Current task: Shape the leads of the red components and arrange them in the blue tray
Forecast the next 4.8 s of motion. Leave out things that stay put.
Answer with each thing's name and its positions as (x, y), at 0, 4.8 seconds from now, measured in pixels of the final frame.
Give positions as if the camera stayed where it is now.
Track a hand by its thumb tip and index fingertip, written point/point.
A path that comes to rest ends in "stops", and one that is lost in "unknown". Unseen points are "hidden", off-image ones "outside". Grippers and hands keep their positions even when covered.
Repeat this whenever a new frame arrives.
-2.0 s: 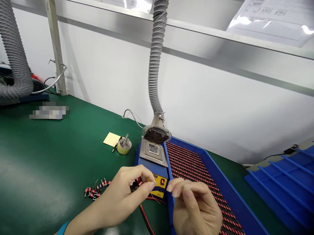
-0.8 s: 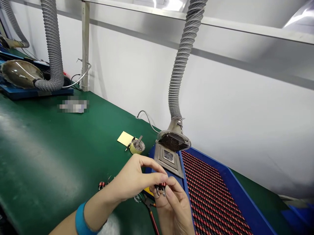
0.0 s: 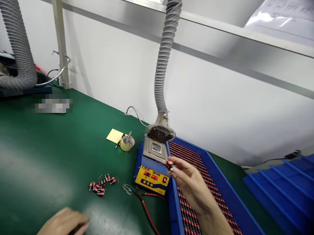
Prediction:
right hand: (171, 165)/(167, 157) (229, 224)/(229, 230)

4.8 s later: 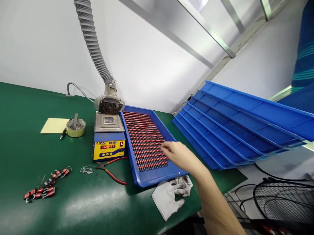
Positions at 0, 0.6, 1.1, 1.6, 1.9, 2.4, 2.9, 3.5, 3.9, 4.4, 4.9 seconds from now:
red and black coil component: hidden hidden hidden hidden (31, 200) (78, 153) (83, 147) (91, 140) (91, 155) (89, 154) (82, 152)

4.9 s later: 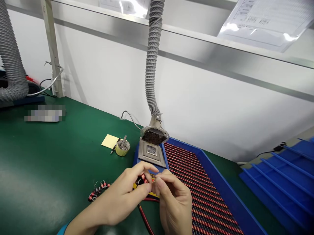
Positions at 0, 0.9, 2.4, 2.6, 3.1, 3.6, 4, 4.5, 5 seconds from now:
red and black coil component: (142, 180) (135, 178) hidden (138, 189) (138, 190) (138, 188) (138, 187) (138, 187) (146, 174)
left hand: (150, 182)/(160, 176) (149, 175)/(149, 186) (151, 185)/(156, 195) (152, 183)/(157, 191) (152, 182)/(157, 192) (152, 182)/(156, 191) (152, 183)/(156, 194) (155, 183)/(155, 195) (155, 179)/(158, 166)
right hand: (156, 178)/(154, 181) (152, 188)/(151, 193) (166, 177)/(162, 201) (159, 185)/(158, 184) (158, 186)/(158, 185) (158, 188)/(158, 183) (169, 183)/(163, 202) (181, 180)/(176, 186) (152, 174)/(149, 163)

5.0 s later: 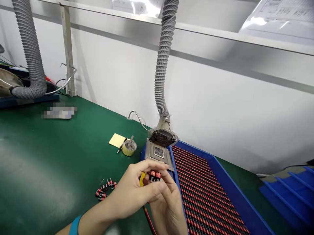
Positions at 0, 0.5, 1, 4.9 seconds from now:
red and black coil component: (155, 177) (143, 179) (143, 178) outside
left hand: (164, 183)/(168, 170) (137, 147)/(137, 152) (148, 157)/(148, 161) unknown
right hand: (161, 177)/(158, 166) (147, 179)/(147, 177) (149, 177)/(149, 177) outside

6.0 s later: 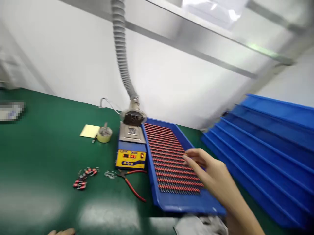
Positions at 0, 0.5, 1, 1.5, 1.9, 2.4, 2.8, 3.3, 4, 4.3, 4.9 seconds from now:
red and black coil component: hidden (76, 185) (80, 179) (123, 148) (112, 149) (119, 147) (121, 159) (119, 158) (110, 154) (109, 155) (107, 155)

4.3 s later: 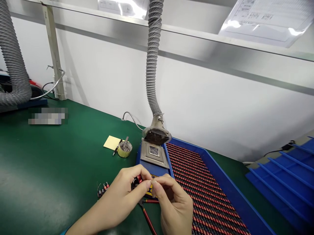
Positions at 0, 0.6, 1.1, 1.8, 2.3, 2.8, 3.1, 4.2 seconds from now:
left hand: (151, 178)/(151, 189) (150, 177)/(150, 187) (149, 180)/(152, 189) (151, 180)/(152, 190) (152, 181)/(152, 191) (149, 179)/(150, 189) (149, 179)/(150, 190) (151, 186)/(156, 196)
right hand: (152, 180)/(150, 184) (153, 189)/(152, 195) (157, 184)/(154, 185) (157, 184)/(153, 188) (158, 184)/(153, 188) (160, 185)/(160, 179) (156, 185)/(153, 180) (165, 181)/(163, 208)

